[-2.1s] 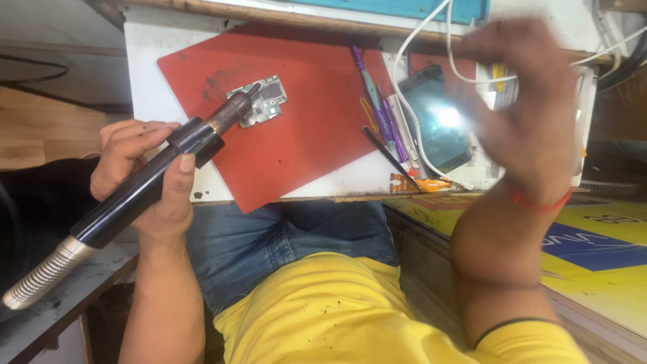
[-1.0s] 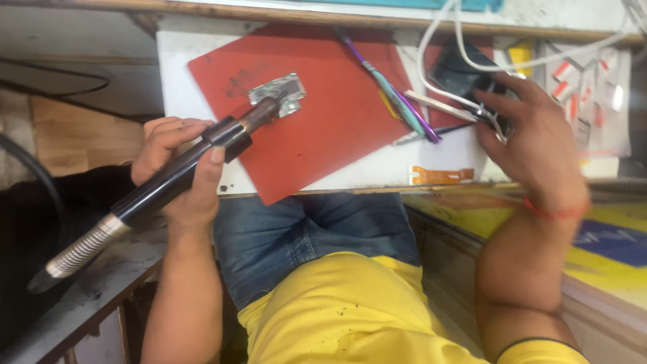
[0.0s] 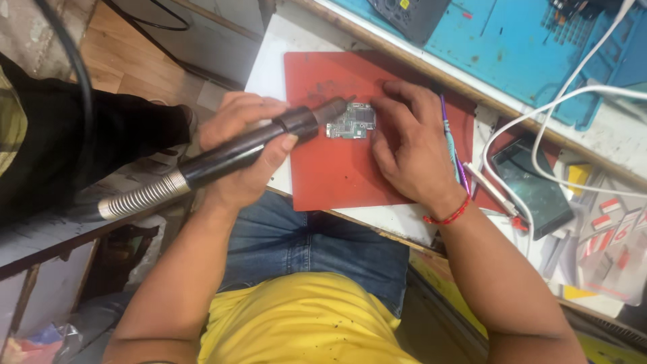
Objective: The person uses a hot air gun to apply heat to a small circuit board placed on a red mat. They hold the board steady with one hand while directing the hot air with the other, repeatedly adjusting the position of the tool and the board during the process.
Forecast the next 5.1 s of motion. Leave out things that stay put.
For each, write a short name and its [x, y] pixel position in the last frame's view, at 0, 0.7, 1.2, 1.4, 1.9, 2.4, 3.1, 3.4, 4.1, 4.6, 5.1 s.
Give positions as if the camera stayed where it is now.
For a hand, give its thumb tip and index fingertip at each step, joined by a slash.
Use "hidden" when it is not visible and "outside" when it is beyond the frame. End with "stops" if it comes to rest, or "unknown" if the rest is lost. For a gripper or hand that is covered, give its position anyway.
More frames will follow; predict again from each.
black hot air gun: [235, 155] [235, 153] [240, 160] [240, 157] [241, 157] [245, 153] [246, 152] [238, 148] [233, 153] [241, 159] [243, 169]
left hand: [296, 145]/[286, 120] [302, 147]/[294, 122] [301, 147]/[292, 125] [304, 147]/[293, 120] [296, 145]/[288, 126] [297, 139]/[286, 118] [299, 139]/[291, 119] [298, 141]/[285, 126] [292, 146]/[280, 126] [299, 153]/[286, 133] [299, 157]/[290, 134]

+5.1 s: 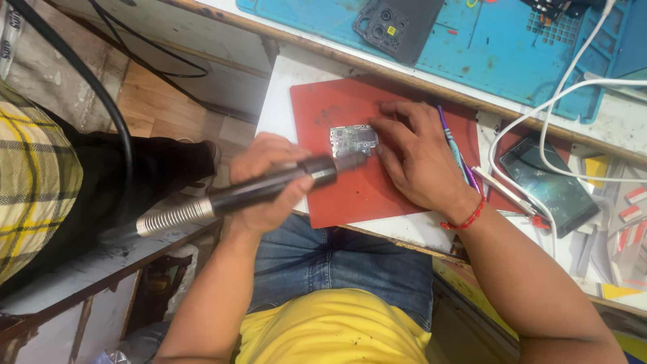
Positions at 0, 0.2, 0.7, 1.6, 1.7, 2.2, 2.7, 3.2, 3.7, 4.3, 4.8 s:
black hot air gun: [258, 189] [253, 181] [256, 190] [254, 185] [252, 182] [243, 175] [245, 181] [252, 178] [252, 191] [261, 174] [263, 169]
left hand: [307, 173]/[298, 154] [308, 169]/[295, 151] [304, 172]/[294, 155] [306, 169]/[297, 151] [302, 166]/[293, 149] [296, 164]/[287, 150] [302, 163]/[292, 148] [305, 167]/[293, 147] [305, 173]/[292, 156] [305, 166]/[293, 152] [300, 159]/[287, 142]

